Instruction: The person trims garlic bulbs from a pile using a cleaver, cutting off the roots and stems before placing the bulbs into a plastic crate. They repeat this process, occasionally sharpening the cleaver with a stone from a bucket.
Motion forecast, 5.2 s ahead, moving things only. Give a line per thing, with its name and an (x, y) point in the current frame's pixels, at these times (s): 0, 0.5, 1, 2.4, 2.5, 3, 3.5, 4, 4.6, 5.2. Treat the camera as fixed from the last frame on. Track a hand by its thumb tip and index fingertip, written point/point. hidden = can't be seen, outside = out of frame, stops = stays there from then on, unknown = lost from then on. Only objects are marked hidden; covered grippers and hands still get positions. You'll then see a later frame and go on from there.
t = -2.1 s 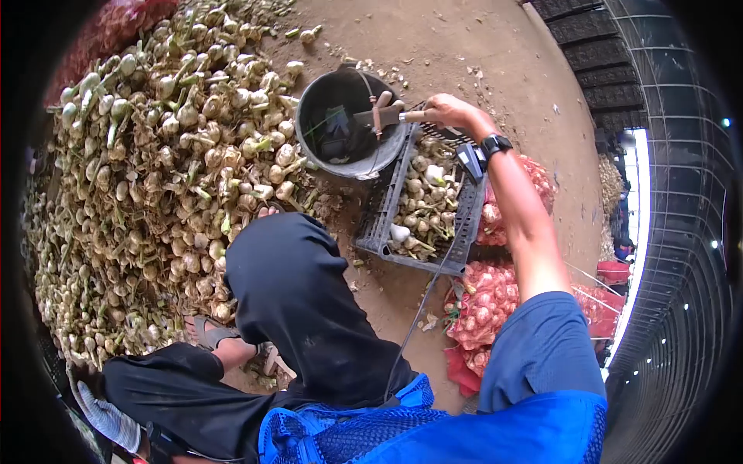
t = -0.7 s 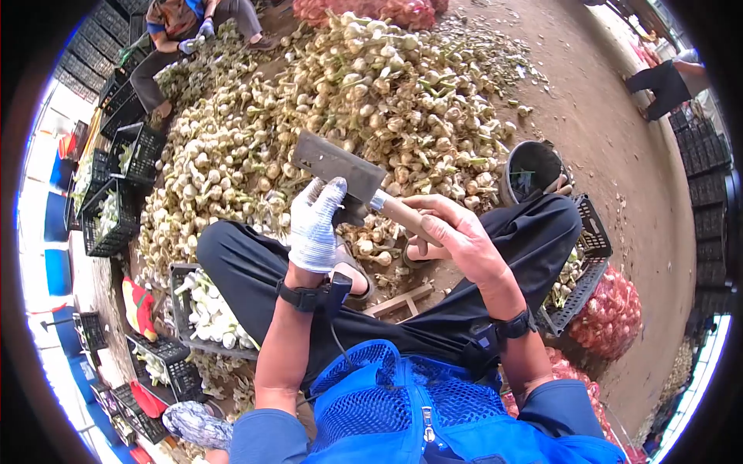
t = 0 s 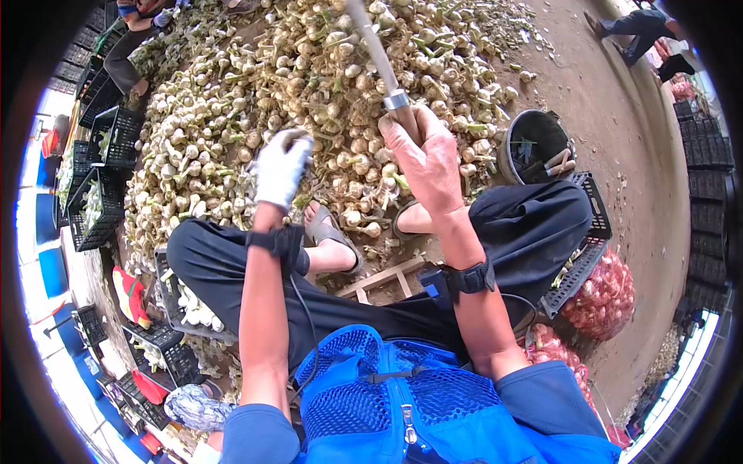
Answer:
cleaver with wooden handle: (378, 58) (400, 95) (384, 97) (310, 208) (311, 210) (390, 138) (397, 134) (363, 145) (367, 134) (463, 120)
garlic bulb: hidden hidden hidden (312, 174) (310, 176) (329, 219) (330, 178) (319, 180) (209, 166) hidden
left hand: (307, 139)/(308, 133) (339, 190)/(332, 176) (336, 188)/(331, 188) (334, 203)/(321, 161) (329, 200)/(315, 162) (345, 219)/(341, 195) (357, 192)/(346, 149) (334, 173)/(333, 163) (181, 159)/(207, 138) (364, 170)/(366, 157)
right hand: (385, 127)/(395, 128) (400, 140)/(411, 140) (389, 145)/(398, 143) (350, 210)/(361, 194) (348, 209)/(358, 195) (399, 163)/(404, 167) (366, 172)/(365, 181) (360, 182)/(370, 189) (365, 174)/(371, 185) (427, 136)/(431, 149)

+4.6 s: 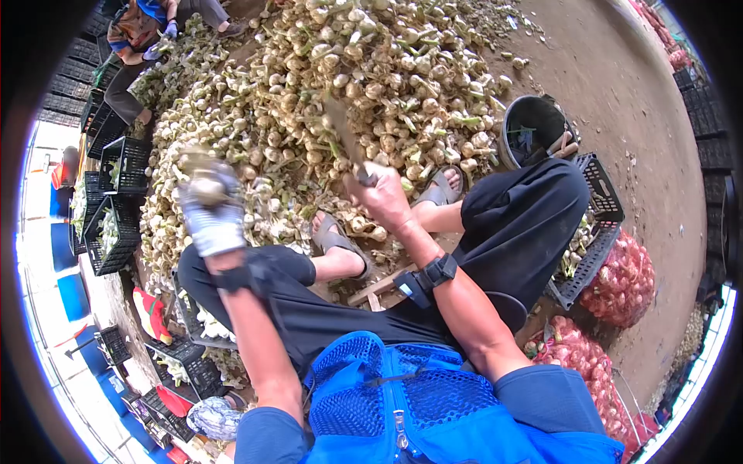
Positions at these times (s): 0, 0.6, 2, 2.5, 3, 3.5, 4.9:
cleaver with wooden handle: (349, 142) (443, 114) (395, 110) (332, 196) (414, 121) (386, 134) (459, 120)
garlic bulb: hidden (358, 167) (347, 159) (329, 166) (342, 195) (327, 167) hidden
left hand: (180, 184)/(202, 163) (362, 176)/(363, 163) (373, 182)/(352, 142) (344, 182)/(334, 146) (370, 216)/(351, 176) (351, 187)/(322, 130) (353, 204)/(354, 188)
right hand: (351, 180)/(359, 191) (409, 136)/(413, 148) (375, 160)/(385, 161) (366, 193)/(373, 180) (414, 145)/(422, 152) (360, 169)/(359, 176) (425, 133)/(424, 144)

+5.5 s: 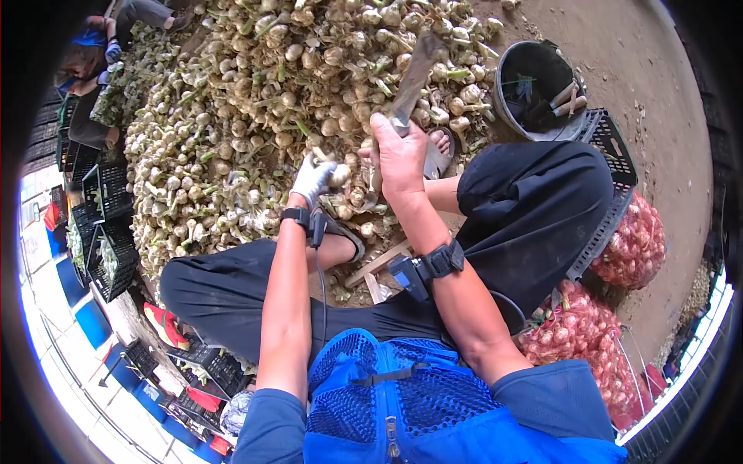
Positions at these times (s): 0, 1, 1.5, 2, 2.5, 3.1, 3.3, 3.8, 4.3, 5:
cleaver with wooden handle: (410, 90) (303, 185) (302, 208) (388, 111) (373, 112) (337, 147) (345, 133) (357, 129) (355, 127) (319, 131)
garlic bulb: (338, 174) (279, 164) (289, 183) (278, 196) (263, 200) (258, 194) (122, 236) hidden hidden hidden
left hand: (336, 162)/(319, 151) (312, 194)/(296, 161) (315, 207)/(301, 177) (311, 211)/(286, 164) (290, 195)/(268, 167) (275, 182)/(265, 167) (105, 249)/(118, 206) (307, 150)/(307, 134) (314, 148)/(312, 137) (298, 143)/(297, 128)
right hand: (378, 114)/(379, 129) (328, 196)/(333, 179) (326, 197)/(336, 186) (368, 143)/(371, 157) (334, 160)/(342, 169) (341, 183)/(349, 179) (347, 175)/(353, 182) (345, 160)/(349, 172) (343, 151)/(347, 165) (334, 159)/(344, 161)

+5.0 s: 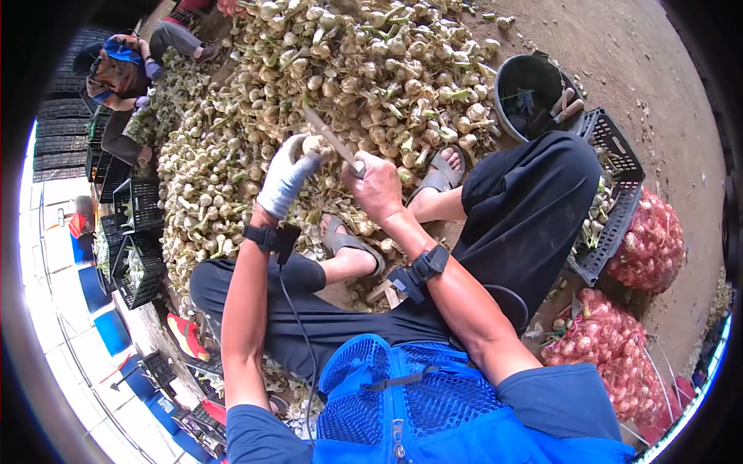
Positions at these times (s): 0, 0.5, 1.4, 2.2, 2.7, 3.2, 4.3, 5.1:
cleaver with wooden handle: (337, 144) (314, 199) (373, 132) (334, 144) (371, 142) (370, 145) (301, 186) (377, 132)
garlic bulb: (315, 147) (317, 173) (308, 177) (292, 181) (153, 217) hidden hidden hidden
garlic bulb: hidden hidden hidden hidden hidden hidden (298, 167) (291, 188)
left hand: (318, 151)/(318, 141) (330, 187)/(321, 159) (332, 190)/(320, 162) (311, 171)/(306, 166) (161, 223)/(172, 204) (305, 174)/(294, 170) (317, 193)/(315, 178) (313, 199)/(304, 179)
right hand: (350, 167)/(359, 169) (336, 200)/(346, 188) (364, 162)/(367, 173) (337, 175)/(348, 181) (363, 174)/(366, 184) (359, 175)/(363, 184) (323, 195)/(332, 182) (373, 158)/(377, 166)

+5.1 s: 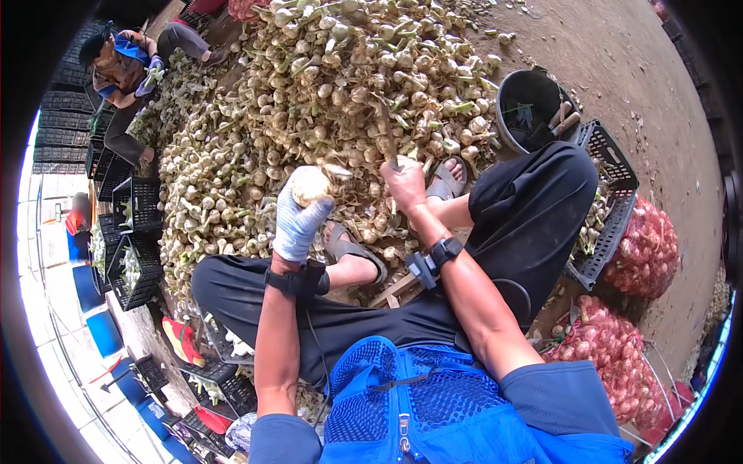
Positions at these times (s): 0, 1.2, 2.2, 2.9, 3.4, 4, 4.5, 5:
cleaver with wooden handle: (388, 139) (367, 168) (396, 151) (393, 144) (398, 131) (326, 190) (324, 200) (378, 141)
garlic bulb: (310, 186) (165, 202) hidden hidden hidden hidden hidden hidden
garlic bulb: hidden hidden hidden (357, 163) (333, 121) (319, 166) (324, 172) (344, 182)
left hand: (332, 197)/(322, 178) (146, 221)/(162, 178) (361, 162)/(345, 158) (367, 158)/(353, 164) (343, 125)/(334, 117) (340, 190)/(318, 149) (338, 189)/(322, 154) (362, 198)/(348, 166)
right hand: (383, 164)/(386, 172) (366, 198)/(370, 206) (376, 170)/(377, 181) (369, 165)/(370, 174) (376, 152)/(379, 167) (354, 194)/(360, 183) (350, 200)/(355, 188) (391, 161)/(398, 165)

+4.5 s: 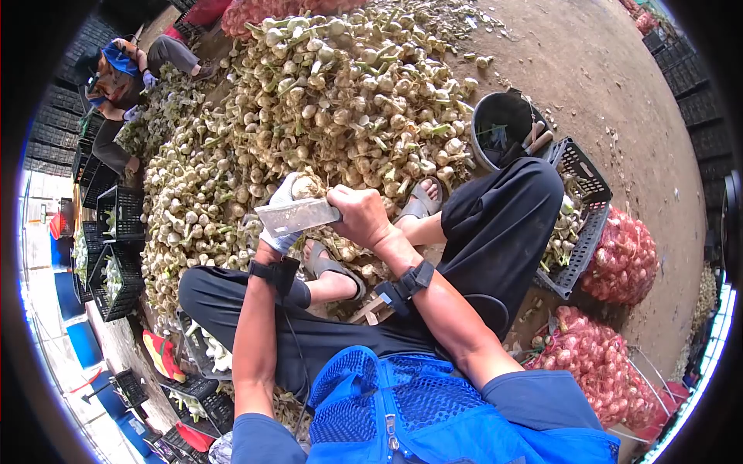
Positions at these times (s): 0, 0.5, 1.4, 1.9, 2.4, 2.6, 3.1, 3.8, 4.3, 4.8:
cleaver with wooden handle: (306, 215) (358, 161) (396, 137) (338, 183) (426, 133) (420, 136) (408, 143) (371, 148) (359, 137) (307, 211)
garlic bulb: (306, 189) (325, 198) (287, 184) (283, 194) hidden hidden hidden hidden hidden hidden
garlic bulb: hidden hidden hidden hidden hidden hidden hidden (343, 181) (317, 176) (308, 183)
left hand: (320, 205)/(305, 172) (342, 213)/(330, 184) (309, 186)/(295, 167) (293, 187)/(289, 177) (207, 207)/(217, 199) (333, 229)/(327, 220) (350, 255)/(345, 242) (338, 196)/(350, 166) (333, 189)/(320, 167) (325, 198)/(312, 177)
right hand: (331, 216)/(335, 204) (370, 180)/(376, 184) (365, 162)/(368, 171) (337, 206)/(342, 208) (397, 142)/(396, 152) (391, 147)/(391, 156) (380, 156)/(382, 164) (359, 161)/(355, 178) (344, 171)/(342, 181) (331, 211)/(338, 196)

